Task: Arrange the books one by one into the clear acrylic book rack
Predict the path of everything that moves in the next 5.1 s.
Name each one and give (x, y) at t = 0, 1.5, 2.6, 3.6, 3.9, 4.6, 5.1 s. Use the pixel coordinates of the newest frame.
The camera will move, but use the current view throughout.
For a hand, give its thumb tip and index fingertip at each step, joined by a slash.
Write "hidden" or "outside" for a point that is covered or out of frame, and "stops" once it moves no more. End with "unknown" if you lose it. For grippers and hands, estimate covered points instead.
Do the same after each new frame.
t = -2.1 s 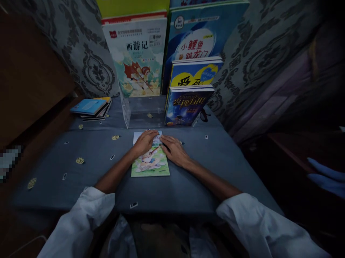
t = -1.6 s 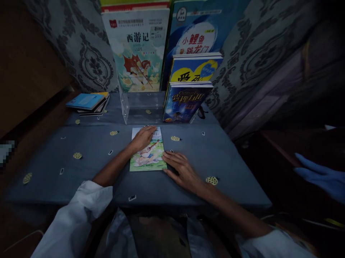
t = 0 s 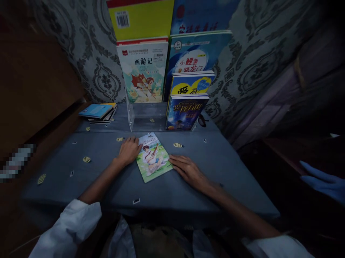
green book with guitar-playing boy on cover: (153, 156) (149, 159) (149, 163) (146, 162) (144, 162) (139, 160) (141, 161)
left hand: (142, 145)/(139, 143) (142, 143)/(145, 139) (152, 142)/(152, 141) (165, 165)/(158, 149) (163, 166)/(158, 152) (154, 166)/(155, 160) (156, 159)/(152, 162)
right hand: (171, 167)/(164, 161) (159, 151)/(154, 150) (157, 146)/(154, 141) (159, 144)/(154, 141) (159, 144)/(154, 141) (160, 141)/(160, 147) (161, 137)/(158, 144)

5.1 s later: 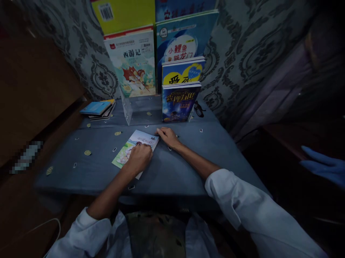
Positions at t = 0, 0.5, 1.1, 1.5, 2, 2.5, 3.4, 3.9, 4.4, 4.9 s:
green book with guitar-playing boy on cover: (136, 151) (135, 152) (134, 154) (134, 154) (137, 154) (140, 154) (137, 152) (138, 143) (134, 138) (127, 70)
left hand: (150, 149)/(148, 153) (151, 152)/(147, 153) (142, 183)/(143, 156) (135, 178)/(139, 162) (143, 169)/(140, 169) (137, 156)/(136, 145) (128, 142)/(127, 140) (119, 132)/(121, 132) (116, 130)/(123, 130) (106, 67)/(113, 74)
right hand: (156, 129)/(154, 136) (151, 138)/(150, 142) (153, 144)/(150, 141) (153, 143)/(150, 141) (152, 144)/(150, 142) (146, 161)/(147, 146) (144, 166)/(145, 141) (150, 140)/(148, 130) (150, 140)/(146, 132) (147, 79)/(145, 68)

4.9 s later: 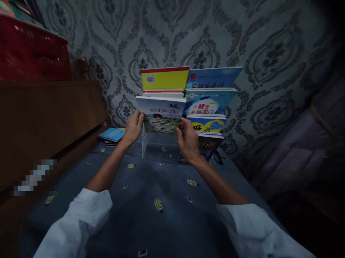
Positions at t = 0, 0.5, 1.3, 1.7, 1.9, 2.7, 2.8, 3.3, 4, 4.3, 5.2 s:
green book with guitar-playing boy on cover: (161, 117) (157, 125) (158, 131) (159, 130) (160, 131) (159, 130) (159, 130) (160, 130) (159, 131) (158, 132) (158, 134)
left hand: (144, 113)/(146, 116) (143, 122)/(145, 124) (145, 128)/(146, 128) (147, 125)/(146, 126) (147, 127)/(146, 122) (148, 127)/(150, 116) (148, 126)/(150, 115) (147, 124)/(150, 113) (138, 121)/(137, 113) (124, 139)/(121, 136) (118, 139)/(116, 137)
right hand: (177, 127)/(176, 118) (171, 132)/(169, 125) (171, 131)/(173, 127) (172, 131)/(171, 130) (172, 132)/(170, 131) (170, 131)/(169, 122) (170, 131)/(169, 122) (173, 127)/(172, 119) (175, 124)/(173, 118) (170, 125)/(166, 120) (134, 163)/(128, 162)

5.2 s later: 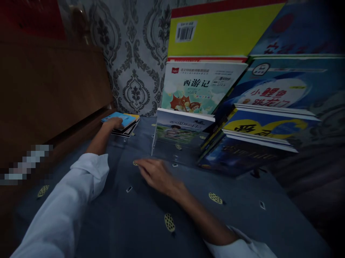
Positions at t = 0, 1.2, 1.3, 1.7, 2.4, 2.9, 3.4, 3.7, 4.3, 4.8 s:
light blue book with girl on cover: (119, 119) (117, 123) (116, 125) (122, 174) (125, 177) stops
left hand: (123, 128)/(120, 124) (109, 132)/(113, 128) (107, 136)/(112, 130) (96, 189)/(111, 176) (125, 165)/(123, 153) (146, 173)/(148, 161) (124, 167)/(125, 157) (122, 166)/(122, 156) stops
right hand: (140, 166)/(132, 163) (146, 193)/(138, 192) (146, 193)/(138, 192) (149, 188)/(141, 186) (156, 194)/(148, 192) stops

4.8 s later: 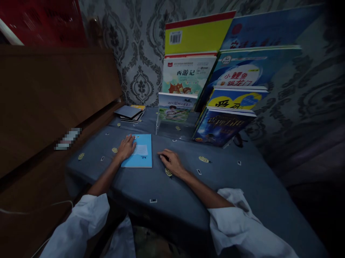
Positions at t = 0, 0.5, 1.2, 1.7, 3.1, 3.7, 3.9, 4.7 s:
light blue book with girl on cover: (138, 150) (146, 159) (147, 161) (147, 162) (153, 179) (168, 155) (167, 158) (165, 163)
left hand: (136, 142)/(135, 137) (143, 150)/(143, 142) (145, 152)/(145, 144) (145, 151)/(145, 144) (150, 165)/(152, 154) (146, 142)/(155, 144) (155, 149)/(151, 139) (160, 150)/(163, 144)
right hand: (161, 156)/(155, 155) (158, 157)/(155, 150) (162, 154)/(159, 147) (162, 155)/(160, 148) (161, 224)/(150, 201) (183, 145)/(179, 147) (179, 138)/(176, 138) (180, 156)/(174, 148)

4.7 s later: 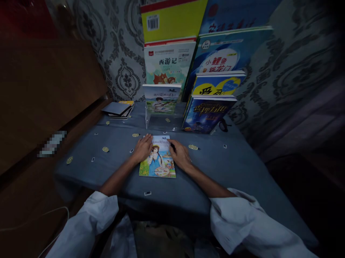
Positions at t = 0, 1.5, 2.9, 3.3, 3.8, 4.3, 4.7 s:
left hand: (152, 144)/(154, 137) (153, 144)/(156, 138) (151, 145)/(156, 139) (150, 144)/(155, 137) (171, 180)/(180, 171) (164, 178)/(181, 176) (158, 170)/(167, 166)
right hand: (171, 147)/(165, 140) (171, 147)/(165, 142) (169, 147)/(165, 138) (170, 144)/(167, 136) (169, 145)/(166, 137) (168, 150)/(164, 142) (168, 161)/(163, 151)

